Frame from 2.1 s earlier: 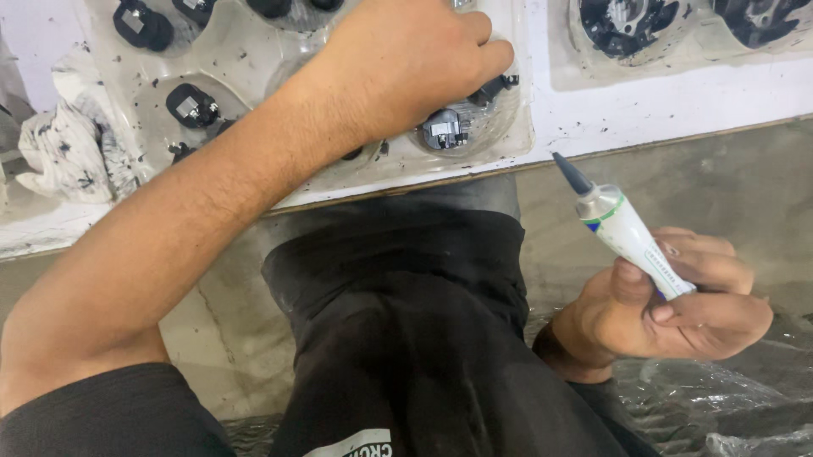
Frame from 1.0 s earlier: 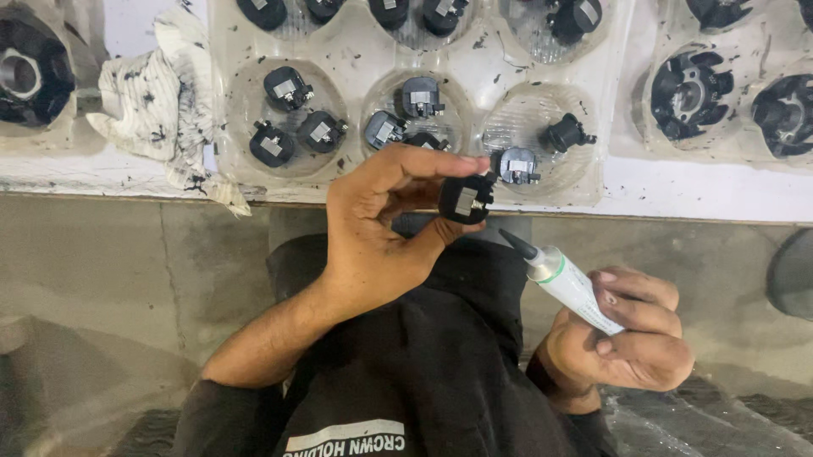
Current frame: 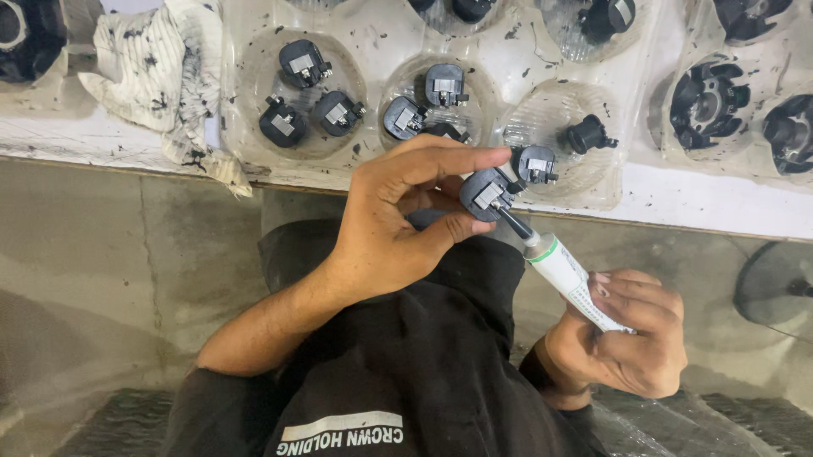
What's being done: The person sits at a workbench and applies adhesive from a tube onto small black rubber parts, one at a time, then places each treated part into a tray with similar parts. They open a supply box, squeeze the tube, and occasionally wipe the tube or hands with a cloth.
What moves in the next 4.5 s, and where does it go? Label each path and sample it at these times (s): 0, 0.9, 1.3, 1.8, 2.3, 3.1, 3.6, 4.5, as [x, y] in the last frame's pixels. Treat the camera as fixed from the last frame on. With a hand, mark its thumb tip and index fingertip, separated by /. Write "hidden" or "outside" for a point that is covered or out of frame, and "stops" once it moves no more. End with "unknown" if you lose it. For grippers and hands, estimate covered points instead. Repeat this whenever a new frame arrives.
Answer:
white adhesive tube with black nozzle: [563, 273] [583, 278] [577, 272] [569, 264] [659, 263] [661, 269] [676, 282] [554, 266]
small black part with metal terminals: [486, 194] [495, 208] [503, 220] [493, 209] [509, 113] hidden hidden [535, 110]
small black part with metal terminals: [588, 135] [588, 135] [588, 135] [588, 135] [588, 135] [612, 136] [632, 137] [475, 188]
left hand: [483, 218]/[502, 155] [494, 238]/[502, 179] [495, 245]/[509, 196] [472, 228]/[499, 184] [503, 145]/[527, 79] [565, 130]/[568, 124] [609, 162]/[588, 119] [482, 211]/[481, 151]
right hand: [592, 271]/[599, 332] [601, 278]/[616, 333] [605, 274]/[615, 332] [594, 268]/[601, 321] [658, 289]/[684, 326] [663, 294]/[683, 331] [683, 304]/[697, 326] [576, 268]/[608, 314]

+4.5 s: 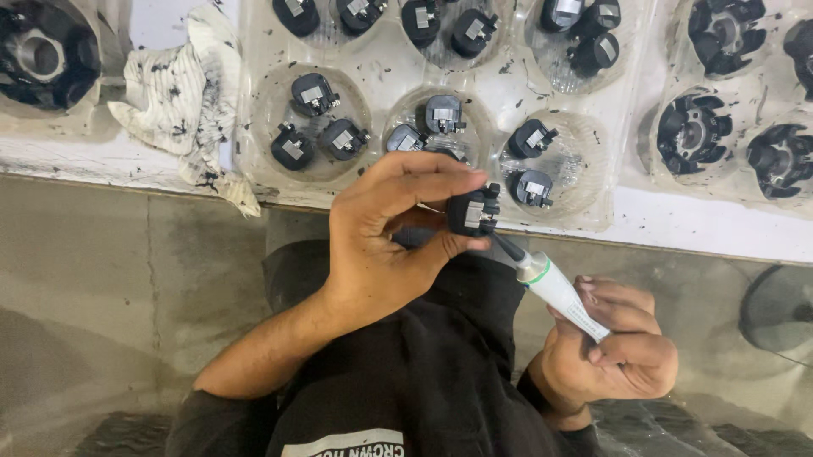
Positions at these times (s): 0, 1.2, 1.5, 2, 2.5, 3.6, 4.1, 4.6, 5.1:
white adhesive tube with black nozzle: [551, 287] [560, 280] [560, 281] [578, 276] [572, 280] [680, 307] [708, 325] [694, 309] [629, 292]
small black part with metal terminals: [473, 212] [473, 212] [469, 211] [481, 219] [494, 237] [534, 222] [553, 192] [569, 168] [569, 168]
small black part with metal terminals: [594, 53] [594, 53] [594, 53] [594, 53] [594, 53] [594, 53] [594, 53] [598, 73] [602, 100]
left hand: [480, 233]/[478, 178] [459, 233]/[479, 174] [459, 231]/[474, 174] [482, 245]/[484, 190] [481, 259]/[496, 207] [528, 252]/[542, 188] [553, 172]/[563, 162] unknown
right hand: [573, 289]/[605, 335] [583, 284]/[607, 337] [583, 284]/[606, 335] [580, 289]/[620, 334] [590, 286]/[617, 340] [670, 325]/[710, 365] [708, 355]/[730, 393] [692, 339]/[708, 375] [633, 320]/[648, 343]

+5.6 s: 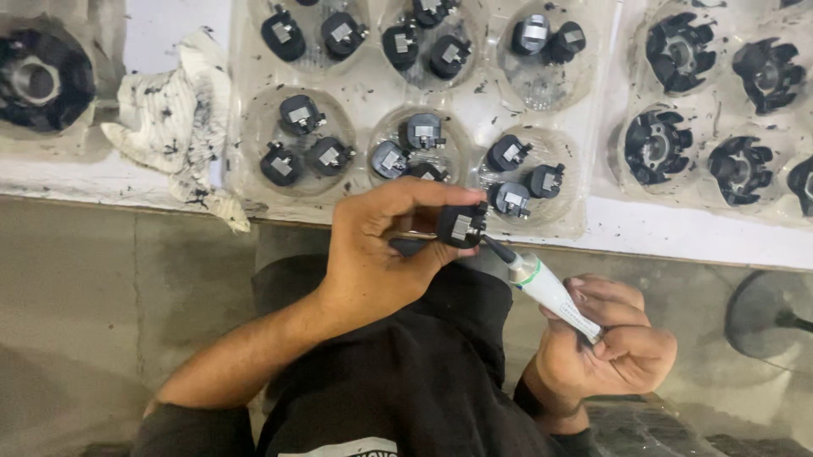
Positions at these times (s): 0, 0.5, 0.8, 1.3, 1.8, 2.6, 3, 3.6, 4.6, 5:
white adhesive tube with black nozzle: [544, 287] [524, 278] [527, 282] [529, 283] [526, 282] [545, 285] [538, 282] [624, 308] [601, 303] [633, 275]
small black part with metal terminals: [461, 225] [442, 215] [445, 218] [446, 217] [453, 214] [471, 241] [466, 237] [486, 126] [551, 91] [551, 91]
small black part with metal terminals: [531, 34] [531, 34] [531, 34] [531, 34] [531, 34] [531, 34] [531, 34] hidden hidden [486, 146]
left hand: [461, 243]/[468, 189] [440, 236]/[444, 181] [439, 240]/[449, 185] [444, 240]/[450, 183] [460, 242]/[463, 186] [463, 264]/[475, 214] [453, 254]/[474, 215] [479, 159]/[488, 101] [506, 74]/[522, 57] [472, 168]/[484, 122]
right hand: [559, 298]/[605, 331] [535, 282]/[575, 325] [544, 279]/[572, 333] [544, 283]/[571, 336] [540, 280]/[570, 338] [556, 283]/[578, 337] [548, 282]/[576, 337] [623, 330]/[656, 366] [605, 326]/[629, 361] [628, 304]/[641, 318]

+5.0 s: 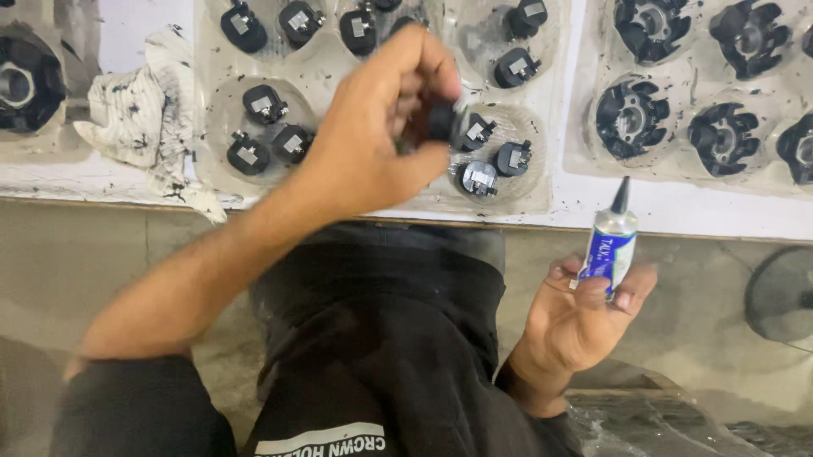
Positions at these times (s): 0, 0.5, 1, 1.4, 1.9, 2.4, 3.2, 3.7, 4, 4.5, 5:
white adhesive tube with black nozzle: [610, 250] [512, 266] [504, 254] [500, 251] [504, 252] [500, 252] [515, 254] [506, 255] [572, 252] [577, 257] [570, 259]
small black part with metal terminals: [443, 123] [385, 194] [371, 192] [378, 190] [384, 192] [385, 190] [415, 212] [412, 210] [443, 65] hidden hidden
left hand: [433, 147]/[437, 98] [423, 211]/[419, 160] [413, 212]/[400, 153] [403, 213]/[400, 152] [406, 218]/[408, 156] [411, 217]/[407, 155] [426, 237]/[434, 183] [418, 230]/[437, 187] [455, 99]/[450, 39] [495, 19]/[497, 9] [544, 19]/outside
right hand: [603, 278]/[621, 293] [520, 279]/[567, 313] [515, 256]/[553, 301] [508, 254]/[545, 301] [518, 247]/[551, 307] [514, 249]/[545, 307] [522, 254]/[550, 309] [515, 256]/[546, 311] [565, 270]/[602, 313] [575, 274]/[604, 319] [572, 280]/[593, 323]

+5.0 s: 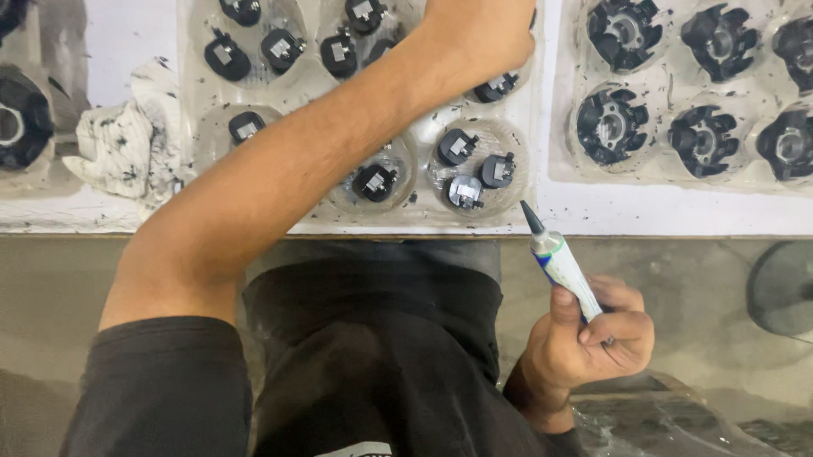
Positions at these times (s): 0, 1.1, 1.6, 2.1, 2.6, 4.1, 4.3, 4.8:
white adhesive tube with black nozzle: [561, 267] [493, 270] [498, 274] [498, 275] [513, 272] [557, 277] [553, 279] [536, 261]
small black part with metal terminals: hidden [394, 211] [401, 215] [403, 212] [416, 225] [498, 40] [521, 26] [492, 35]
left hand: [521, 34]/[521, 10] [398, 232]/[402, 178] [405, 239]/[409, 181] [407, 238]/[407, 179] [416, 249]/[426, 197] [498, 70]/[474, 44] [527, 42]/[507, 32] [494, 76]/[466, 25]
right hand: [563, 288]/[588, 329] [498, 268]/[536, 318] [512, 265]/[537, 330] [507, 267]/[534, 328] [504, 277]/[543, 328] [553, 288]/[586, 334] [553, 293]/[583, 334] [532, 278]/[566, 317]

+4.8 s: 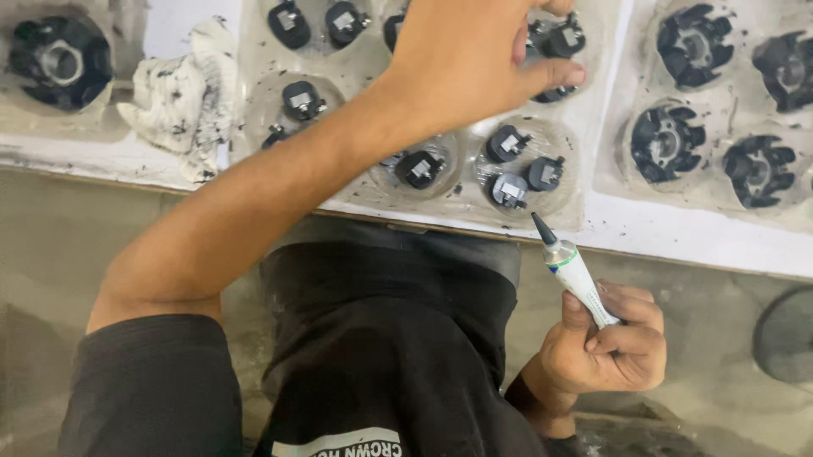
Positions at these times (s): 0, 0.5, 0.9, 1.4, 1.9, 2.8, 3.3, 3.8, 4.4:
white adhesive tube with black nozzle: [573, 273] [439, 244] [376, 228] [297, 202] [288, 222] [267, 241] [292, 241] [289, 254] [291, 268]
stained white cloth: [182, 102] [182, 102] [189, 110] [224, 138] [229, 176] [195, 216] [218, 214] [217, 221] [228, 226]
left hand: [559, 78]/[539, 23] [159, 137]/[166, 98] [167, 151]/[175, 126] [235, 187]/[221, 142] [236, 224]/[233, 177] [182, 248]/[181, 229] [212, 250]/[192, 237] [196, 241]/[198, 228] [217, 231]/[224, 223]
right hand: [569, 289]/[596, 333] [449, 260]/[492, 295] [388, 239]/[431, 273] [312, 216]/[348, 239] [310, 235]/[338, 253] [354, 255]/[360, 211] [371, 255]/[382, 217] [358, 283]/[350, 257] [332, 305]/[320, 296]

